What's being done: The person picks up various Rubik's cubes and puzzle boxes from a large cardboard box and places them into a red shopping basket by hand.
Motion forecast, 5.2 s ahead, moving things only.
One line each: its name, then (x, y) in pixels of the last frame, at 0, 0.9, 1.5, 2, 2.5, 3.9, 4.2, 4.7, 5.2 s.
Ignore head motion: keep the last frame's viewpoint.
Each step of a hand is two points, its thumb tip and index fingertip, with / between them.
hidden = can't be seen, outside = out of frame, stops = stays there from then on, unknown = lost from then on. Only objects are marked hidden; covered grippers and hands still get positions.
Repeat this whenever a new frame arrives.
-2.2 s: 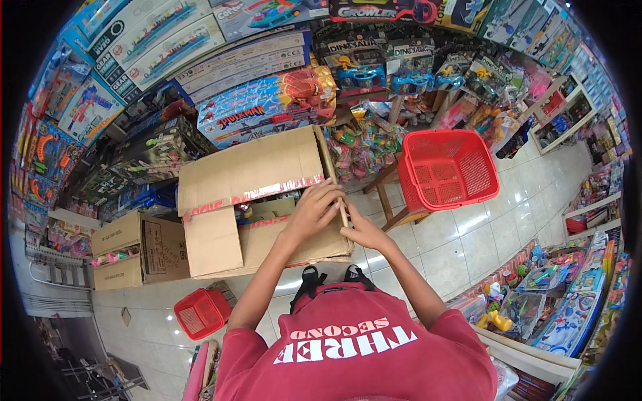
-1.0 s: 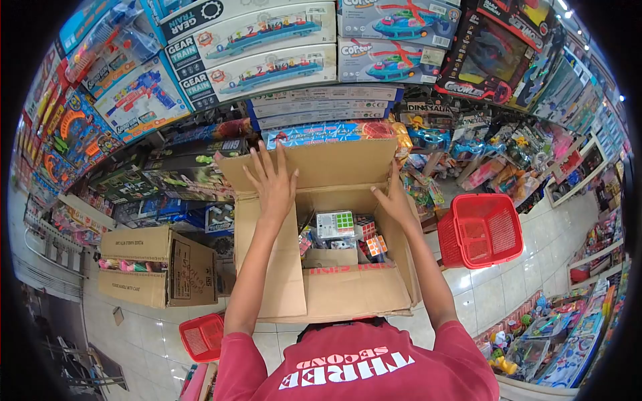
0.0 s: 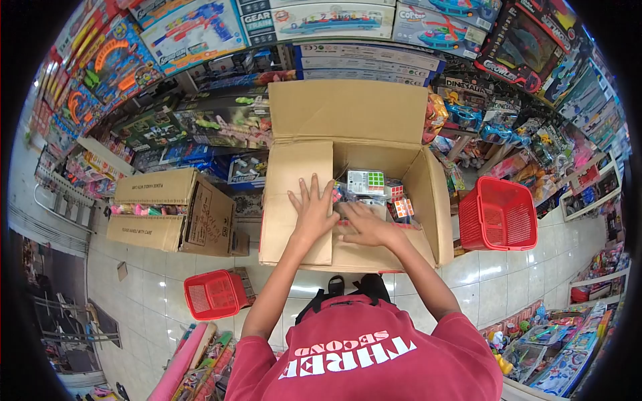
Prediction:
large cardboard box: (353, 200) (344, 201) (352, 196) (352, 200) (351, 203) (349, 217) (350, 213) (350, 205) (350, 205)
left hand: (335, 216)/(330, 181) (205, 206)/(204, 186) (270, 232)/(265, 205) (269, 223)/(259, 203) (286, 223)/(275, 202) (268, 290)/(275, 274) (315, 275)/(316, 264) (344, 229)/(351, 208) (346, 226)/(348, 211)
right hand: (343, 239)/(344, 204) (314, 278)/(302, 244) (328, 268)/(324, 240) (332, 261)/(334, 235) (373, 228)/(383, 218) (378, 280)/(385, 267) (379, 279)/(386, 268) (370, 229)/(381, 202) (374, 223)/(376, 210)

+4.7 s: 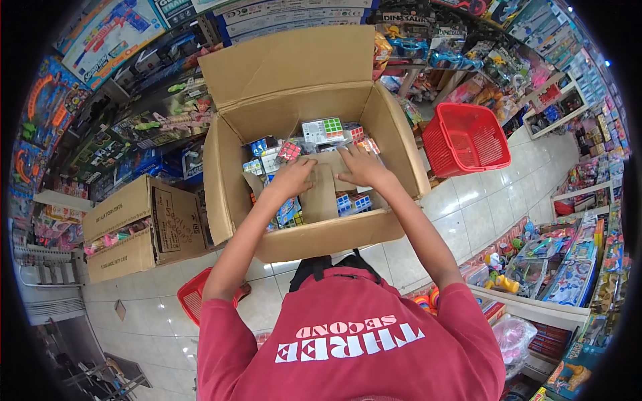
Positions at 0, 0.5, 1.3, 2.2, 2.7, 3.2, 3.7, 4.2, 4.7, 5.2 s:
cube in blue Magic blister pack: (319, 194) (316, 193) (301, 161) (373, 139) (473, 138) (489, 130) (487, 128) (455, 144) (440, 151) (439, 154)
cube in blue Magic blister pack: (340, 171) (341, 176) (320, 151) (385, 160) (475, 163) (492, 154) (491, 142) (468, 147) (455, 150) (453, 157)
left hand: (311, 184)/(313, 161) (313, 181)/(311, 166) (301, 144)/(307, 129) (367, 123)/(380, 123) (472, 158)/(466, 152) (486, 140)/(479, 138) (484, 135)/(477, 121) (452, 154)/(448, 140) (446, 170)/(439, 153) (443, 172)/(438, 156)
right hand: (338, 176)/(343, 146) (341, 170)/(339, 157) (334, 177)/(333, 163) (397, 151)/(390, 141) (489, 153)/(482, 145) (499, 168)/(497, 154) (499, 135)/(486, 137) (473, 143)/(471, 145) (460, 164)/(454, 150) (459, 170)/(448, 156)

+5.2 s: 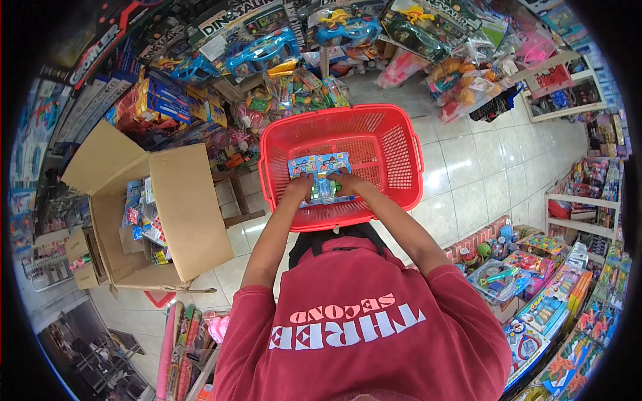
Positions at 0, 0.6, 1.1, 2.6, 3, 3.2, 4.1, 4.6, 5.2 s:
cube in blue Magic blister pack: (132, 216) (132, 216) (132, 216) (132, 216) (131, 214) (119, 212) (89, 246) (87, 248) (100, 255)
cube in blue Magic blister pack: hidden hidden hidden hidden (150, 245) (150, 245) (150, 245) (132, 237) (121, 248)
left hand: (306, 205)/(308, 179) (331, 249)/(333, 247) (307, 270)/(308, 269) (119, 251)/(117, 243) (130, 211)/(128, 205) (117, 214)/(123, 218) (87, 244)/(87, 233) (84, 248)/(85, 237) (94, 248)/(99, 240)
right hand: (337, 198)/(328, 176) (357, 235)/(353, 237) (330, 258)/(334, 255) (135, 261)/(138, 249) (140, 234)/(143, 221) (129, 222)/(131, 209) (134, 255)/(131, 249) (120, 238)/(122, 233) (100, 247)/(103, 237)

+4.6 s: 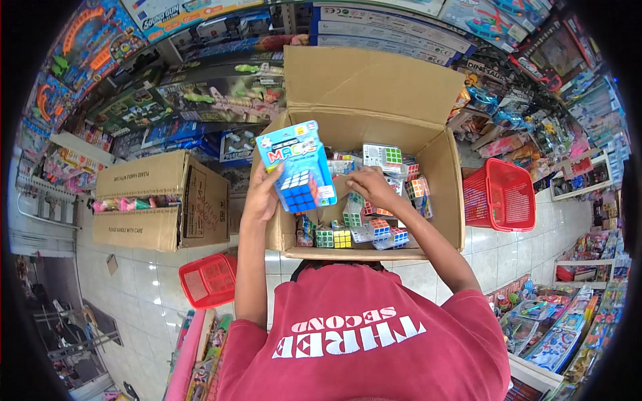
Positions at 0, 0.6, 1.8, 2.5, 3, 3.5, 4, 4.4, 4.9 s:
cube in blue Magic blister pack: (297, 168) (351, 189) (519, 258) (537, 225) (539, 189) (517, 181) (509, 185) (506, 187) (504, 188)
cube in blue Magic blister pack: (336, 196) (377, 197) (509, 272) (531, 233) (529, 205) (518, 198) (498, 211) (495, 209) (501, 209)
left hand: (281, 164)/(282, 151) (342, 173)/(345, 169) (520, 251)/(519, 219) (533, 234)/(530, 216) (537, 196)/(532, 185) (519, 189)/(510, 179) (512, 197)/(504, 183) (510, 198)/(501, 185) (507, 200)/(499, 185)
right hand: (350, 186)/(350, 183) (386, 177)/(377, 166) (517, 257)/(515, 247) (542, 231)/(537, 224) (534, 199)/(525, 192) (524, 200)/(521, 196) (499, 218)/(502, 205) (497, 221)/(496, 210) (500, 208)/(499, 202)

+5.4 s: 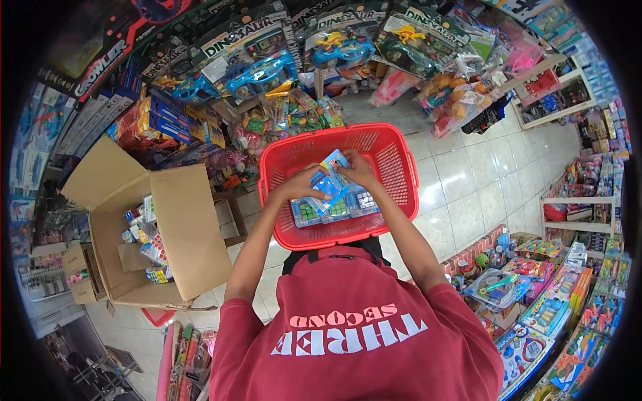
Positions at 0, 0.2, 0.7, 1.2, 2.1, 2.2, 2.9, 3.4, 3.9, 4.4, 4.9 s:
cube in blue Magic blister pack: (329, 181) (323, 177) (315, 177) (311, 178) (311, 183) (311, 183) (311, 183) (311, 183) hidden hidden hidden
left hand: (327, 200)/(329, 176) (319, 195)/(321, 171) (303, 190)/(305, 170) (305, 184)/(308, 168) (322, 271)/(326, 266) (321, 281)/(325, 278) (283, 303)/(282, 300) (225, 317)/(225, 312) (129, 322)/(130, 316) (129, 269)/(130, 262) (111, 261)/(113, 254)
right hand: (334, 171)/(340, 157) (334, 167)/(334, 161) (326, 174)/(332, 164) (329, 193)/(331, 180) (346, 256)/(339, 254) (340, 269)/(335, 268) (336, 286)/(339, 286) (245, 307)/(248, 299) (131, 323)/(133, 316) (136, 270)/(131, 260) (124, 257)/(118, 249)

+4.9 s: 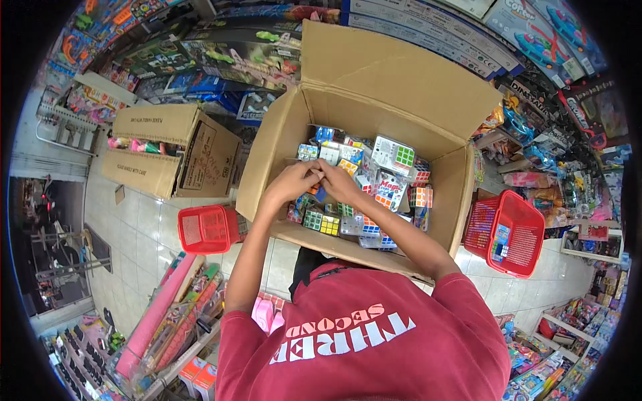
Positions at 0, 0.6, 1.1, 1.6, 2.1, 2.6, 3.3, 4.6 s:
cube in blue Magic blister pack: (312, 184) (308, 170) (275, 154) (272, 154) (297, 159) (330, 182) (440, 265) (519, 234)
cube in blue Magic blister pack: hidden hidden (327, 196) (326, 193) (345, 152) (367, 187) (452, 298) (535, 266)
left hand: (321, 176)/(319, 167) (291, 141)/(290, 150) (245, 126)/(256, 132) (238, 123)/(253, 126) (268, 121)/(286, 120) (317, 140)/(330, 145) (446, 252)/(448, 231) (530, 224)/(528, 222)
right hand: (319, 179)/(317, 164) (317, 157)/(313, 152) (326, 179)/(324, 177) (330, 185)/(327, 182) (360, 172)/(364, 170) (358, 217)/(363, 212) (455, 295)/(454, 292) (535, 279)/(536, 269)

